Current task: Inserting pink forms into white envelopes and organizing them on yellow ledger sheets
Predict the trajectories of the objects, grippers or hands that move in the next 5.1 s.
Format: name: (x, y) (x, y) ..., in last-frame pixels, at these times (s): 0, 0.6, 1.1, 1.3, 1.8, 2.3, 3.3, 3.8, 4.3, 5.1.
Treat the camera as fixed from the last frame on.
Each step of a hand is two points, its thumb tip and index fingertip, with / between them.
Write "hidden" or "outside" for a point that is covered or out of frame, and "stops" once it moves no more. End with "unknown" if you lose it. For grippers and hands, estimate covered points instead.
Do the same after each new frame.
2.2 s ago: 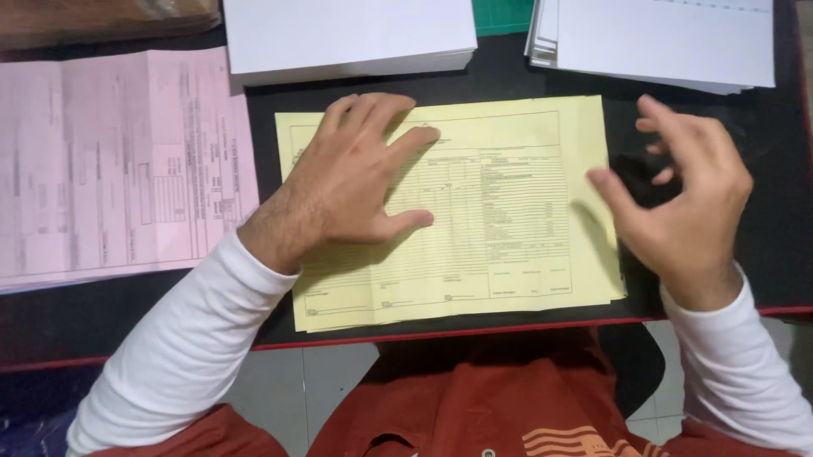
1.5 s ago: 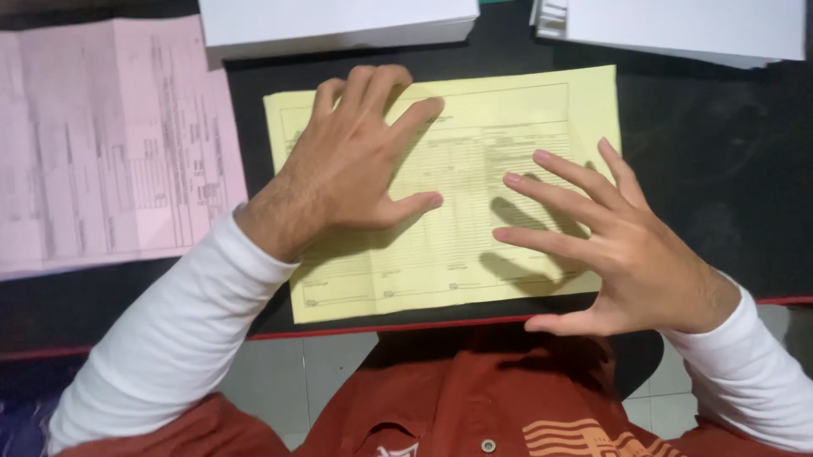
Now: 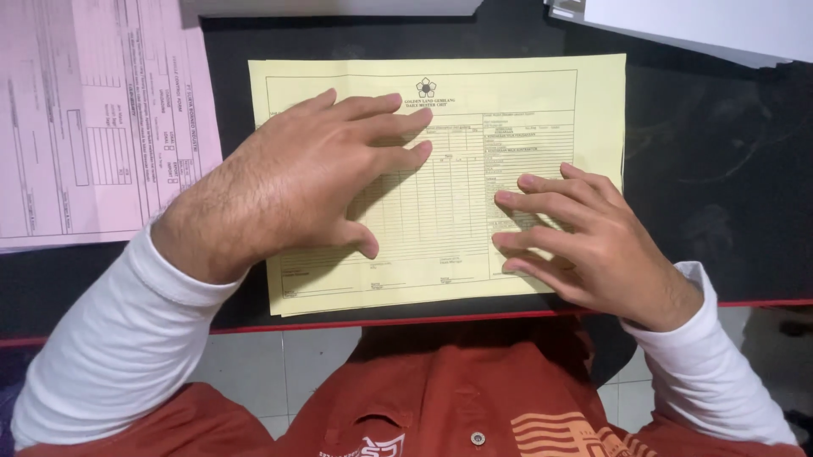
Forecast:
white envelope: (699, 15) (699, 15) (699, 15) (699, 15) (699, 15) (699, 15) (699, 15) (699, 15) (677, 20) (471, 109)
left hand: (368, 258)/(428, 147) (367, 263)/(397, 113) (368, 266)/(383, 98) (369, 266)/(383, 100) (361, 310)/(380, 100) (358, 312)/(381, 94) (351, 313)/(381, 96) (419, 260)/(425, 85) (442, 228)/(460, 90) (450, 137)/(442, 109)
right hand: (506, 271)/(502, 243) (535, 268)/(512, 157) (458, 299)/(431, 143) (379, 250)/(360, 189) (367, 230)/(350, 170) (410, 212)/(388, 120) (598, 168)/(624, 101) (592, 160)/(640, 85) (704, 49)/(691, 19) (483, 151)/(551, 52)

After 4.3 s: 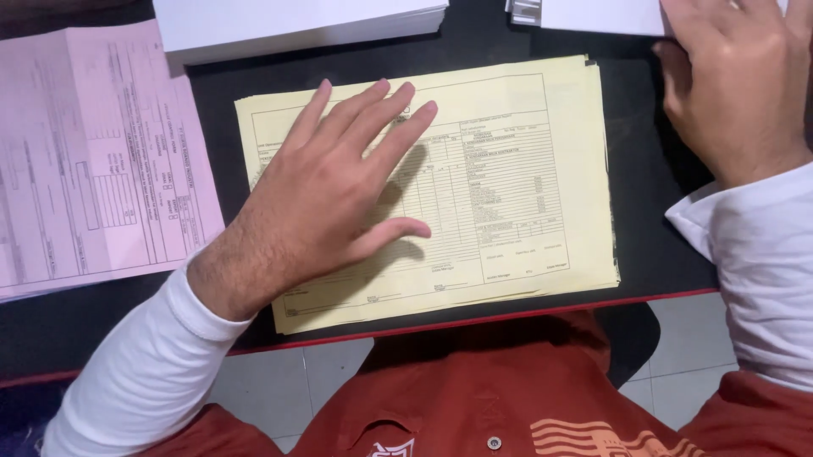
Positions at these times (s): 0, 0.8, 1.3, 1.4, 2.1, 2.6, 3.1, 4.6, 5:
white envelope: (648, 10) (440, 123) (453, 129) (456, 127) (460, 137) (432, 139) (366, 84) outside outside
pink form with dark title box: hidden hidden hidden hidden hidden (539, 127) (679, 51) (566, 89) (566, 89)
left hand: (429, 239)/(427, 107) (411, 156)/(405, 129) (383, 123)/(376, 56) (364, 107)/(376, 48) (379, 118)/(399, 52) (361, 105)/(393, 62) (240, 21)/outside (248, 43)/(200, 14) (251, 40)/outside
right hand: (675, 36)/(658, 9) (450, 163)/(498, 66) (514, 108)/(553, 27) (520, 103)/(570, 29) (511, 139)/(497, 116) (549, 107)/(520, 105) (626, 72)/(604, 37) unknown

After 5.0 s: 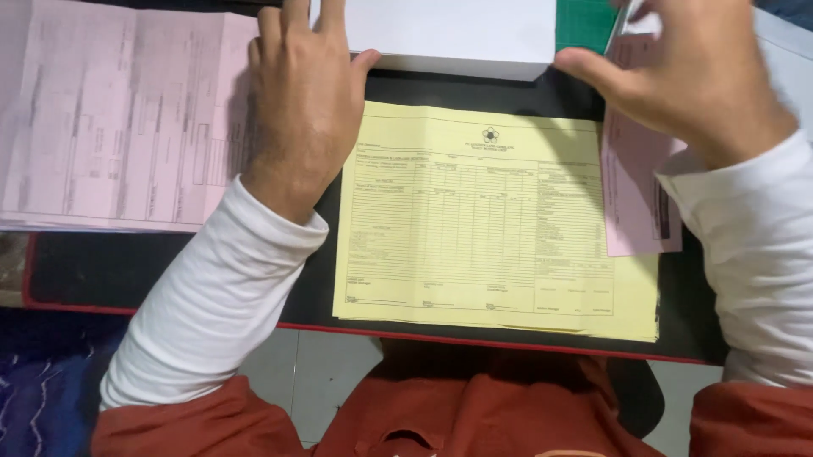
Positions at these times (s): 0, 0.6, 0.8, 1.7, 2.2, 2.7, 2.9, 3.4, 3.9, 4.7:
pink form with dark title box: (645, 150) (649, 138) (632, 121) (558, 140) (548, 150) (543, 148) (542, 138) (595, 141) (517, 217) (186, 151)
left hand: (377, 56)/outside (490, 115)/(494, 78) (533, 168)/(521, 106) (539, 182)/(532, 141) (533, 174)/(558, 165) (515, 153)/(533, 97) (517, 148)/(518, 123) (469, 87)/(475, 98) (375, 225)/(331, 235) outside
right hand: (559, 58)/(599, 8) (694, 124)/(751, 94) (697, 112)/(737, 71) (599, 166)/(564, 142) (597, 177)/(578, 141) (592, 158)/(592, 163) (605, 154)/(587, 135) (744, 142)/(807, 90) (660, 220)/(677, 208) (330, 190)/(319, 140)

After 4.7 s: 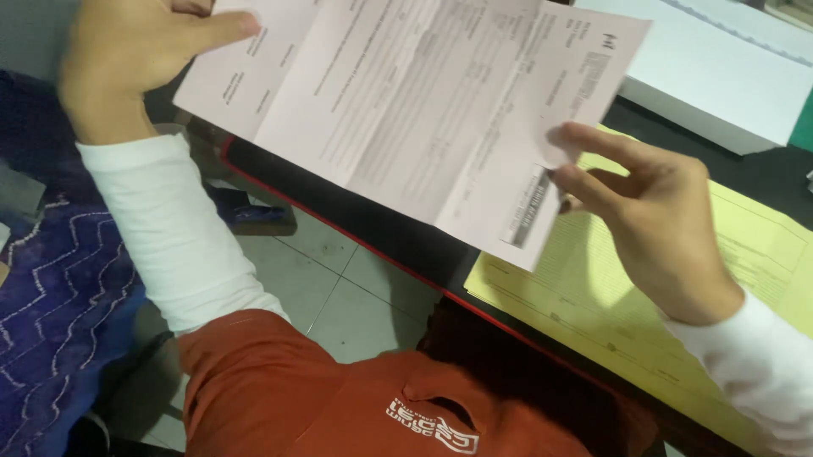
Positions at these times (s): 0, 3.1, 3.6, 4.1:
pink form with dark title box: (413, 89) (373, 65) stops
left hand: (244, 30)/(217, 25) (394, 176)/(422, 113) unknown

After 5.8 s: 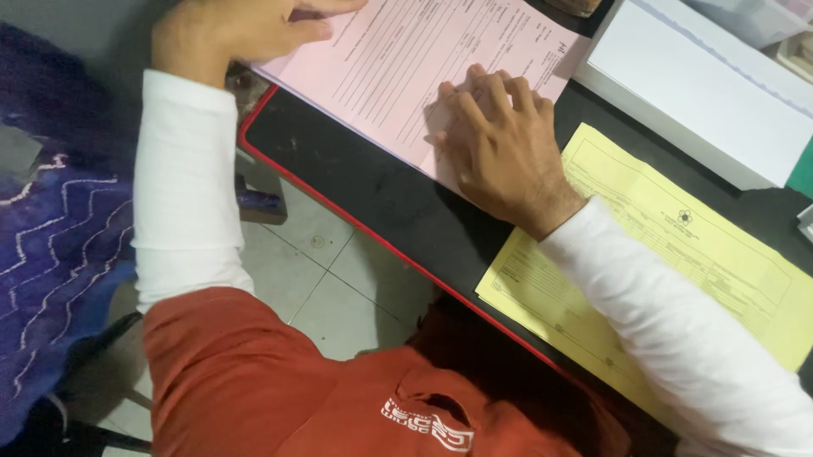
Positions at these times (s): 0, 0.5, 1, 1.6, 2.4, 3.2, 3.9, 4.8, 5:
right hand: (438, 138)/(447, 87) (431, 126)/(464, 74) (501, 163)/(540, 99) outside outside outside outside/(809, 275) outside outside

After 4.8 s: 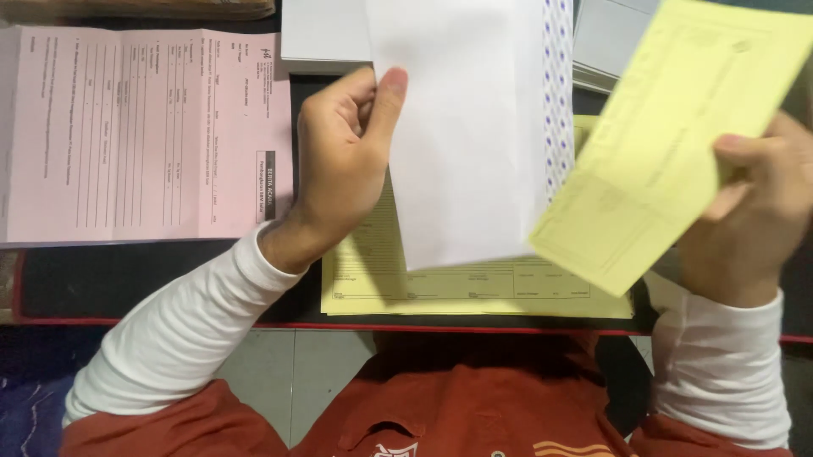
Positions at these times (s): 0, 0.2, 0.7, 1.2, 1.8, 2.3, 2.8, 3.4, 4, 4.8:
white envelope: (464, 121) (426, 72) (447, 73) (385, 26) (391, 25) outside (392, 21) (397, 38) stops
folded yellow form: (673, 137) (652, 199) (538, 251) (538, 251) (538, 251) (538, 251) (538, 251) (538, 251) (547, 225) (557, 207)
left hand: (399, 75)/(374, 131) (352, 41)/(339, 33) (408, 85)/(381, 61) (424, 123)/(404, 84) (328, 89)/(299, 31) (260, 39)/outside (316, 60)/outside (449, 213)/(446, 190) (462, 220)/(447, 200) (513, 225)/(509, 179)
right hand: (683, 148)/(720, 164) (669, 183)/(701, 189) (592, 64)/(592, 46) outside (476, 83)/(466, 30) outside (459, 68)/(472, 2) (542, 235)/(577, 218) (568, 239)/(594, 235) (551, 219)/(559, 174)

